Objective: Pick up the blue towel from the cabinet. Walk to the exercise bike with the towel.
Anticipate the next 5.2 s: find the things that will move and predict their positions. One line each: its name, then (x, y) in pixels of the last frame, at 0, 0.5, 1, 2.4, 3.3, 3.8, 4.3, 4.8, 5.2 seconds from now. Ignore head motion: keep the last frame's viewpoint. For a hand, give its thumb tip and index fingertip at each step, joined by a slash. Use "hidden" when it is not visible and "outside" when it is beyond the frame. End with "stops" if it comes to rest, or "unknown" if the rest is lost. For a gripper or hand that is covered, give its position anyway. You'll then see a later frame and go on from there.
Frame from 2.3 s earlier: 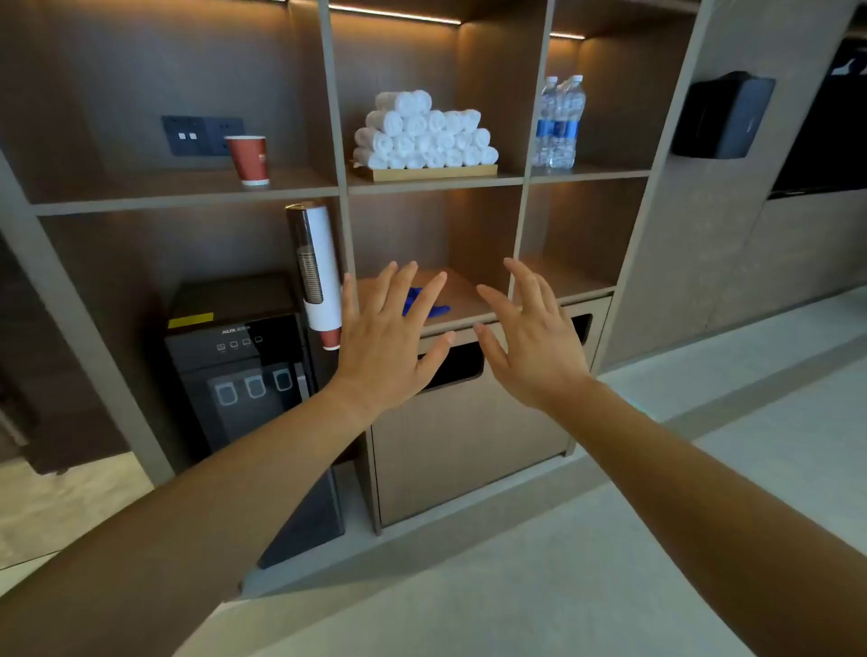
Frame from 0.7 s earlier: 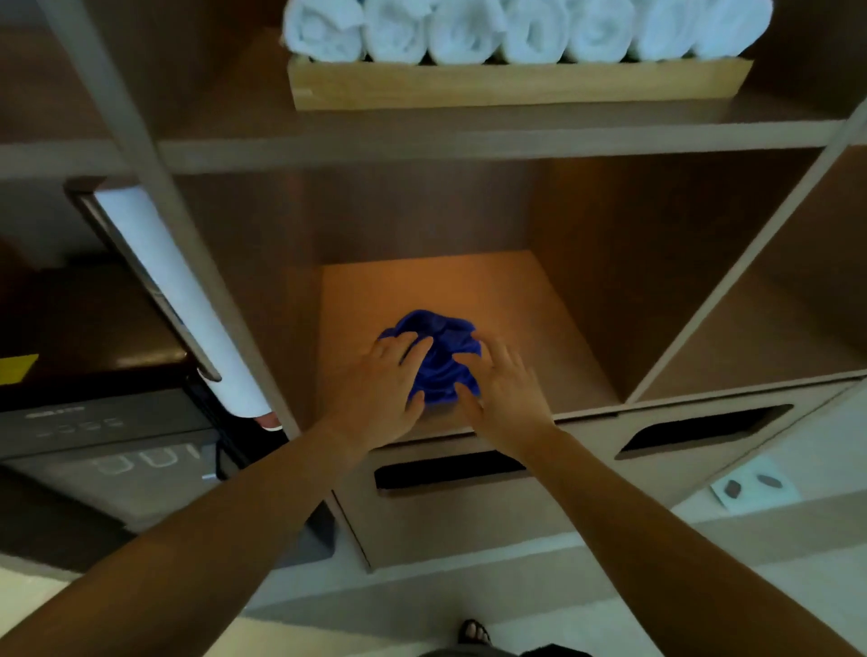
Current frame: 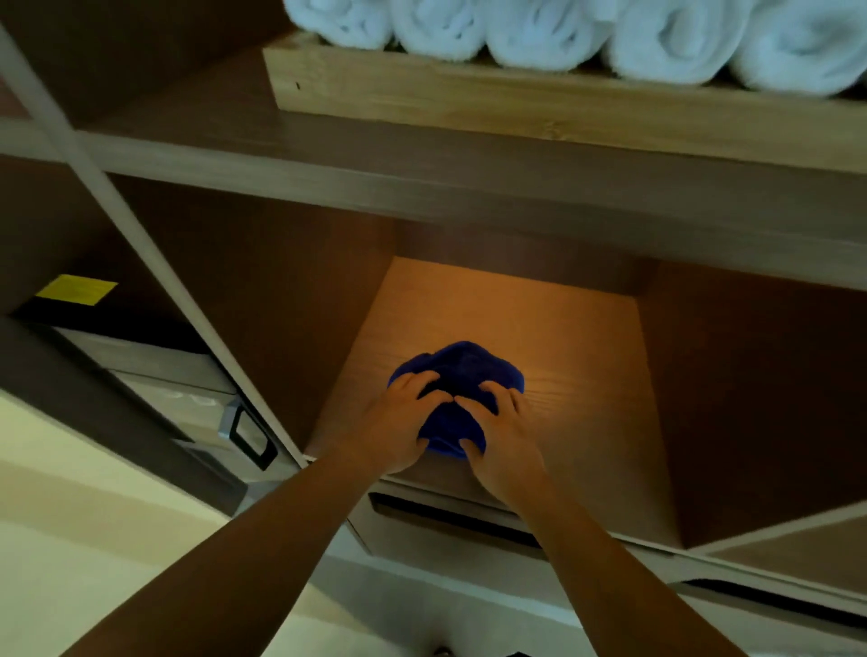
blue towel: (457, 387) (434, 423) (181, 537) hidden hidden hidden hidden hidden hidden
left hand: (431, 432)/(450, 391) (403, 448)/(426, 430) (143, 554)/(167, 520) unknown
right hand: (462, 438)/(459, 395) (438, 465)/(447, 399) (214, 548)/(199, 526) unknown

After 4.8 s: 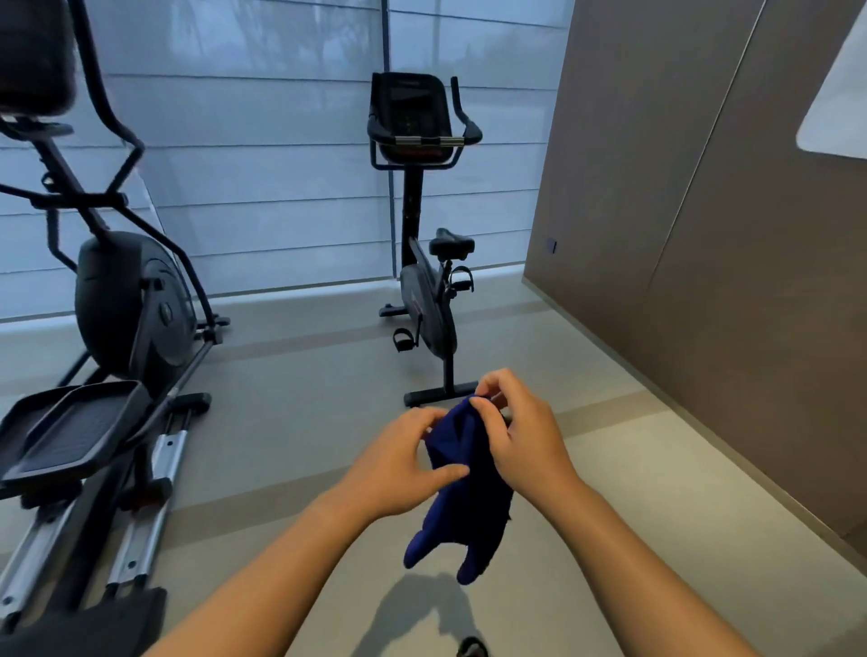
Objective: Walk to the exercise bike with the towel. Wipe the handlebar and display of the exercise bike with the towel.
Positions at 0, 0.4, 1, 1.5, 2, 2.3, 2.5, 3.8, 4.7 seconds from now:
blue towel: (470, 493) (441, 338) (342, 241) (324, 210) (321, 168) (314, 166) (309, 160) (338, 137) (358, 119)
left hand: (465, 464)/(466, 425) (424, 288)/(441, 282) (310, 212)/(313, 201) (325, 200)/(326, 186) (315, 160)/(316, 154) (308, 155)/(308, 148) (299, 148)/(302, 142) (344, 122)/(346, 121) (367, 96)/(371, 89)
right hand: (477, 396)/(474, 404) (455, 307)/(454, 300) (342, 223)/(339, 220) (325, 187)/(324, 181) (319, 176)/(324, 153) (320, 161)/(316, 151) (320, 152)/(314, 144) (349, 132)/(349, 125) (367, 92)/(368, 85)

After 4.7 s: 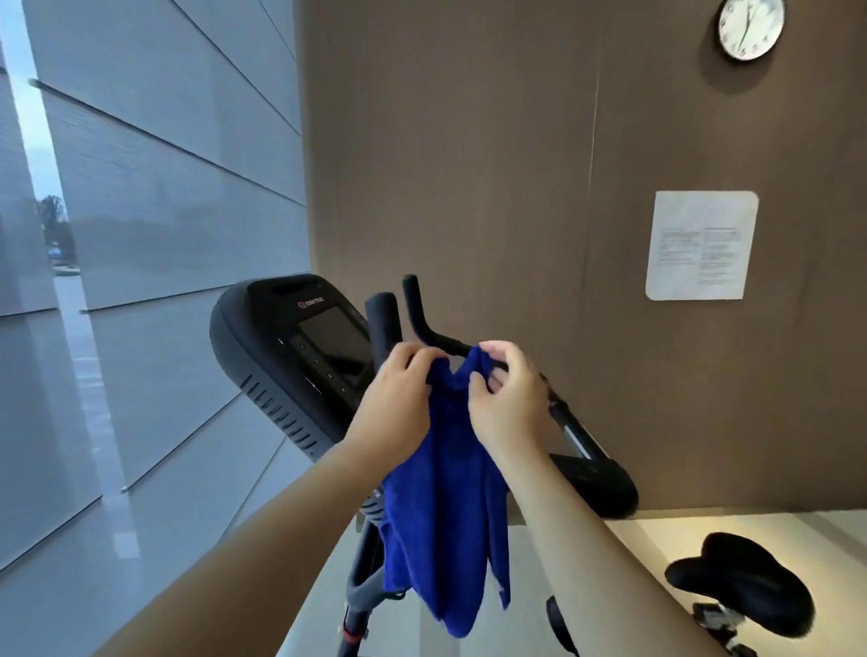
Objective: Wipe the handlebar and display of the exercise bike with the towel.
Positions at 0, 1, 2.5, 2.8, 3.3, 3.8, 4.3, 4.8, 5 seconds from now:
blue towel: (447, 494) (436, 539) (372, 426) (366, 441) (362, 453) (399, 428) (373, 455) (389, 472) (440, 507)
left hand: (420, 385)/(442, 357) (439, 462)/(445, 414) (351, 316)/(386, 277) (356, 395)/(384, 333) (363, 389)/(392, 336) (361, 324)/(368, 266) (370, 339)/(380, 284) (375, 362)/(381, 296) (387, 413)/(402, 355)
right hand: (475, 373)/(477, 345) (446, 468)/(466, 417) (389, 328)/(395, 284) (375, 397)/(397, 338) (377, 373)/(401, 326) (417, 336)/(413, 302) (395, 402)/(404, 355) (413, 423)/(408, 382) (473, 424)/(457, 393)

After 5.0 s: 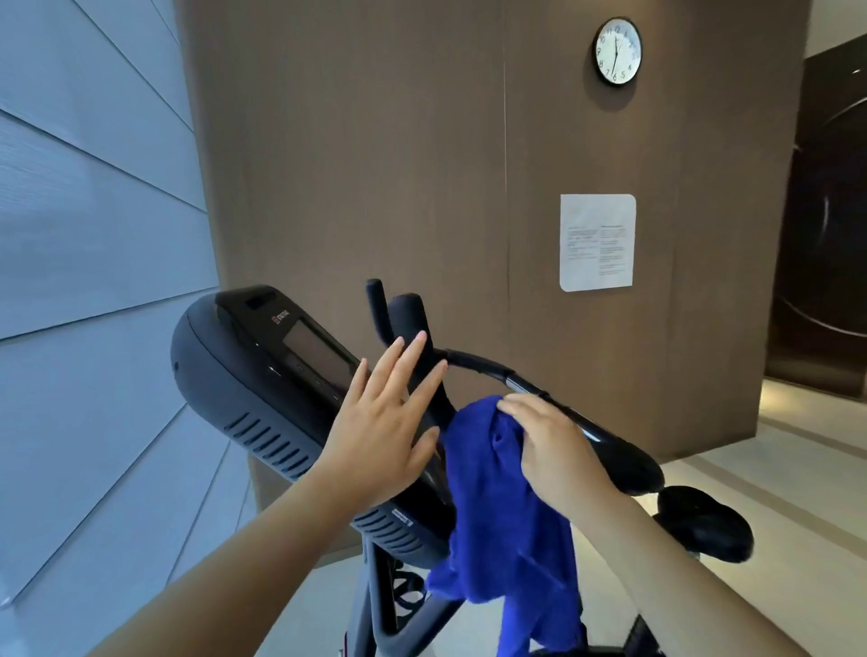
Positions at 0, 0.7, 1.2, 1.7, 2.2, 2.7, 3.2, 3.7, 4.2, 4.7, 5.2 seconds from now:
blue towel: (504, 522) (525, 537) (556, 522) (594, 513) (614, 532) (607, 530) (598, 526) (594, 526) (560, 514) (541, 524) (583, 524)
left hand: (438, 429)/(441, 361) (499, 457)/(503, 412) (495, 449)/(515, 409) (558, 453)/(544, 420) (561, 439)/(541, 444) (568, 482)/(548, 427) (559, 483)/(542, 429) (558, 469)/(550, 425) (460, 429)/(485, 398) (507, 463)/(490, 420) (541, 475)/(535, 430)
right hand: (521, 425)/(494, 395) (511, 462)/(497, 421) (553, 449)/(525, 418) (575, 434)/(549, 421) (590, 433)/(565, 453) (589, 501)/(573, 428) (565, 490)/(554, 450) (582, 467)/(570, 443) (517, 454)/(518, 417) (511, 474)/(515, 425) (572, 459)/(555, 445)

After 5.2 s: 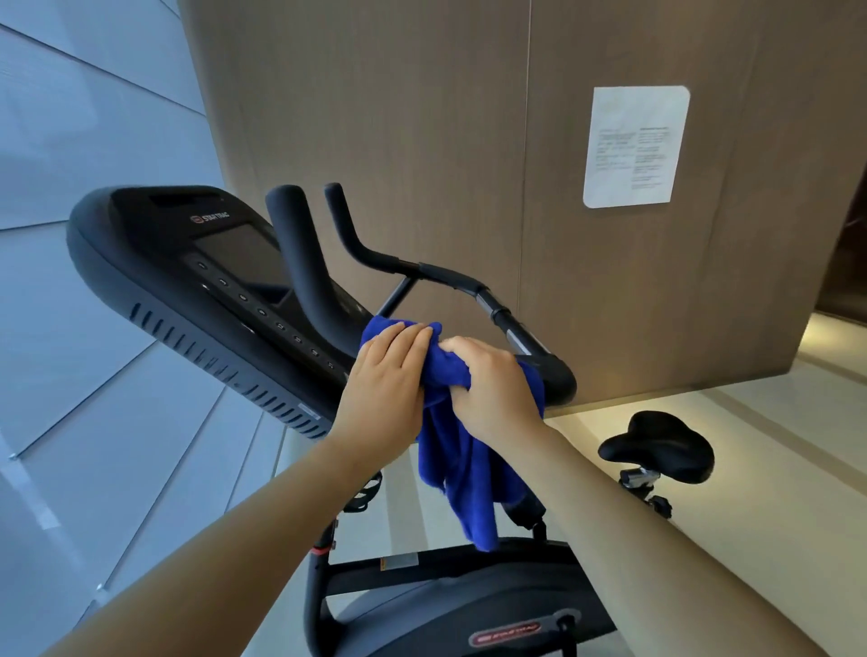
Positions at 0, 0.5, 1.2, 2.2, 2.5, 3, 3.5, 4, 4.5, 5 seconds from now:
blue towel: (454, 427) (538, 428) (540, 427) (522, 443) (521, 436) (545, 411) (565, 417) (562, 419) (564, 413) (541, 388)
left hand: (418, 379)/(426, 336) (527, 380)/(505, 340) (527, 365)/(496, 330) (521, 405)/(514, 360) (520, 396)/(516, 353) (543, 355)/(514, 346) (548, 357)/(522, 349) (547, 348)/(515, 345) (550, 354)/(537, 359) (517, 339)/(505, 320)
right hand: (453, 366)/(440, 352) (535, 375)/(516, 373) (539, 369)/(502, 353) (527, 391)/(535, 357) (527, 374)/(524, 355) (538, 341)/(506, 339) (542, 349)/(535, 356) (539, 352)/(518, 352) (549, 351)/(541, 355) (528, 323)/(518, 317)

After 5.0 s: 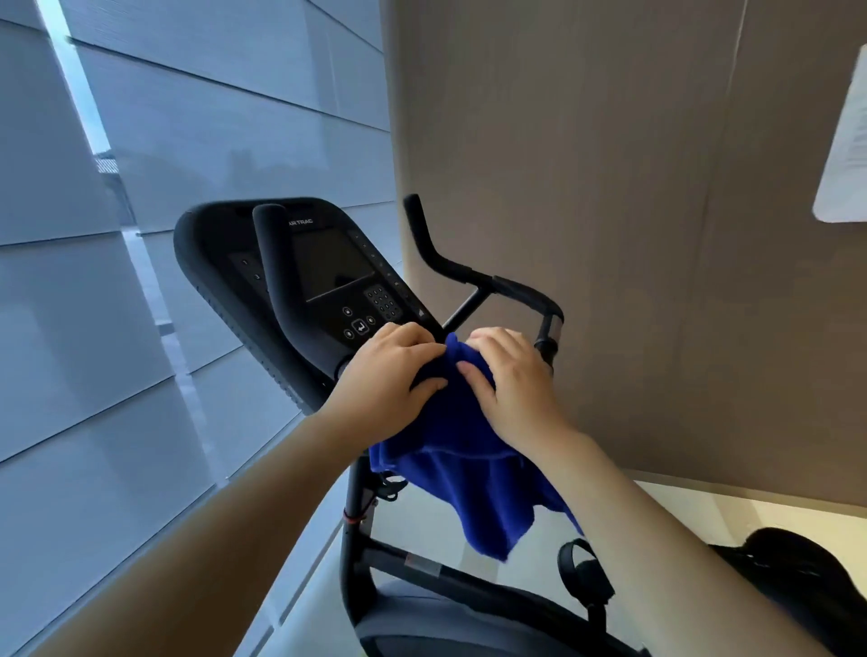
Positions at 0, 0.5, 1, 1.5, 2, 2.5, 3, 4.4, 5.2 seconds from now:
blue towel: (461, 436) (441, 456) (440, 453) (440, 464) (478, 466) (514, 476) (515, 477) (508, 470) (531, 438)
left hand: (442, 375)/(446, 352) (394, 362)/(421, 370) (389, 368)/(415, 371) (396, 374)/(418, 377) (425, 400)/(433, 387) (510, 442)/(486, 390) (524, 452)/(493, 381) (522, 460)/(488, 392) (537, 422)/(506, 376)
right hand: (459, 361)/(465, 352) (399, 389)/(432, 363) (436, 390)/(441, 370) (438, 394)/(446, 387) (457, 387)/(463, 400) (513, 450)/(502, 380) (523, 429)/(506, 378) (517, 465)/(503, 422) (531, 433)/(514, 387)

